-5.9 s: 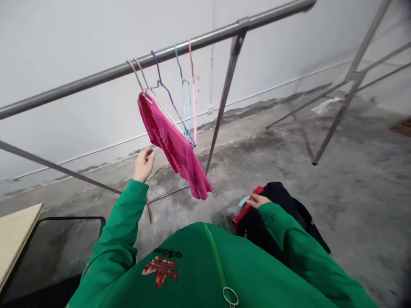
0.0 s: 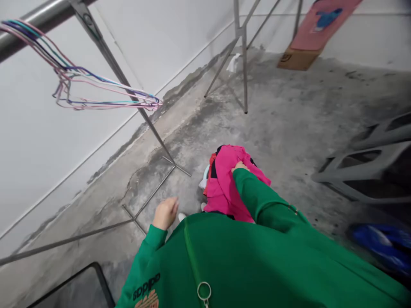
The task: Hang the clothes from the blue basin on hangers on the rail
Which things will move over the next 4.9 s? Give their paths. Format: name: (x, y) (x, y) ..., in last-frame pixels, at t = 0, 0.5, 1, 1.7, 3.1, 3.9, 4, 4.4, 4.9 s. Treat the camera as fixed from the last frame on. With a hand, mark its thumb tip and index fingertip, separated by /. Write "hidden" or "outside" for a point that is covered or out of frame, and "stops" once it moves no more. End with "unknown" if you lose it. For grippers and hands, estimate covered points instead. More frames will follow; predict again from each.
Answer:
bright pink shirt: hidden (241, 197) (145, 273) (51, 299) (95, 224) (80, 242) (88, 245) outside outside
left hand: (177, 204)/(180, 200) (187, 208)/(189, 206) (127, 220)/(136, 211) (70, 295)/(49, 277) (141, 226)/(141, 222) outside outside/(7, 307) outside outside

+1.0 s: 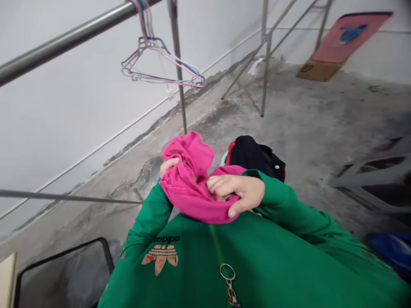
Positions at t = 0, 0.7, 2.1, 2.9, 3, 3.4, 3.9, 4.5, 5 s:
bright pink shirt: (193, 181) (123, 188) (157, 145) (147, 152) (152, 156) (149, 207) (140, 224) (151, 198) (151, 193)
pink wire hanger: hidden hidden hidden hidden hidden hidden hidden (146, 77) (135, 76)
left hand: (172, 156)/(177, 154) (134, 191)/(119, 177) (173, 175)/(173, 172) (82, 186)/(83, 182) (88, 194)/(90, 192) (108, 199)/(111, 195) (112, 206)/(116, 203) (121, 186)/(127, 184) (127, 178)/(132, 178)
right hand: (229, 220)/(226, 206) (130, 177)/(121, 171) (108, 82)/(107, 84) (155, 78)/(148, 89) (154, 93)/(150, 103) (144, 111)/(151, 112) (153, 74)/(152, 75) (151, 51)/(153, 49) (141, 57)/(144, 59)

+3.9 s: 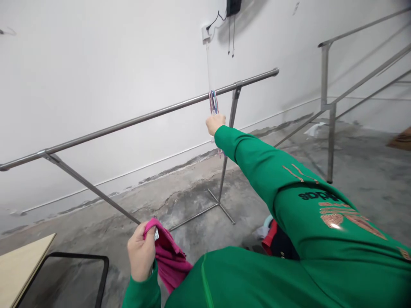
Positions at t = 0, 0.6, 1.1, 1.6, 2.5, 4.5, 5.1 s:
bright pink shirt: (170, 257) (186, 232) (188, 228) (183, 233) (163, 230) (167, 217) (169, 216)
pink wire hanger: hidden (207, 128) (200, 127) (205, 136) (205, 179) (178, 188) (158, 189)
left hand: (153, 225)/(155, 223) (166, 209)/(169, 210) (171, 203)/(174, 205) (173, 204)/(175, 208) (153, 190)/(155, 194) (147, 198)/(155, 184) (137, 200)/(140, 188)
right hand: (212, 127)/(211, 126) (217, 113)/(218, 111) (210, 117)/(210, 118) (214, 139)/(213, 139) (208, 174)/(208, 178) (201, 185)/(200, 183) (200, 183)/(204, 185)

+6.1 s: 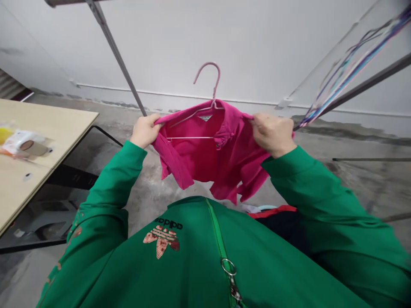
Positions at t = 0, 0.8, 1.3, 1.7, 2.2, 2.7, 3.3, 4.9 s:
bright pink shirt: (209, 152) (211, 139) (216, 146) (223, 141) (242, 153) (167, 128) (122, 105) (163, 84)
pink wire hanger: (209, 118) (233, 106) (226, 118) (229, 108) (225, 122) (140, 40) (110, 23) hidden
dark navy jacket: (286, 228) (286, 228) (286, 228) (286, 228) (286, 228) hidden hidden (331, 252)
left hand: (160, 122)/(162, 123) (158, 130)/(161, 127) (175, 125)/(175, 126) (178, 112)/(177, 115) (174, 118)/(174, 120) (144, 144)/(149, 143) (132, 166)/(137, 169) (285, 190)/(274, 189)
right hand: (255, 122)/(253, 125) (272, 120)/(268, 125) (259, 127)/(251, 129) (260, 128)/(257, 134) (257, 149)/(241, 152) (171, 83)/(169, 88) (132, 70)/(132, 73) (332, 235)/(321, 229)

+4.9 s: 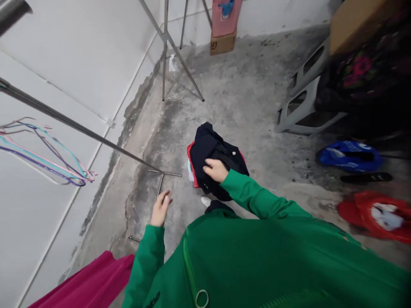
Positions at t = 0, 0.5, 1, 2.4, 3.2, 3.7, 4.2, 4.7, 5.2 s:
white wire hanger: hidden hidden hidden hidden (76, 237) (86, 298) outside (85, 255) (81, 251)
dark navy jacket: (217, 158) (174, 200) (127, 251) outside outside outside (115, 281) (114, 259) (112, 251)
left hand: (168, 194)/(171, 191) (147, 205)/(150, 197) unknown
right hand: (202, 167)/(200, 169) (204, 228)/(193, 208) (149, 205)/(144, 199) (45, 166)/(54, 161) (87, 239)/(95, 219) (85, 294)/(96, 272) outside/(73, 294) (56, 264)/(77, 248) (54, 260)/(69, 247)

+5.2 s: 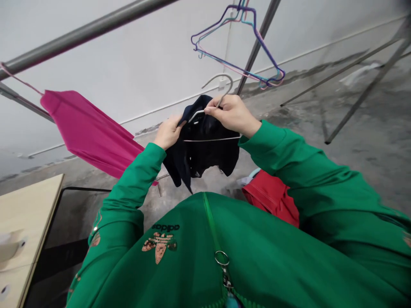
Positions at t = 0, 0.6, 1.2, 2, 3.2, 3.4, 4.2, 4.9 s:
white wire hanger: (209, 121) (212, 120) (196, 128) (177, 105) (216, 103) (209, 107) (210, 99) (194, 124)
dark navy jacket: (202, 144) (171, 151) (169, 153) (179, 129) (196, 139) (194, 143) (195, 136) (191, 150)
left hand: (183, 122)/(187, 119) (164, 110)/(169, 110) (153, 121)/(158, 119) (153, 110)/(153, 96) (136, 128)/(139, 117) (154, 131)/(153, 120) (165, 105)/(164, 110) (152, 123)/(151, 123)
right hand: (203, 110)/(205, 113) (205, 157)/(210, 146) unknown

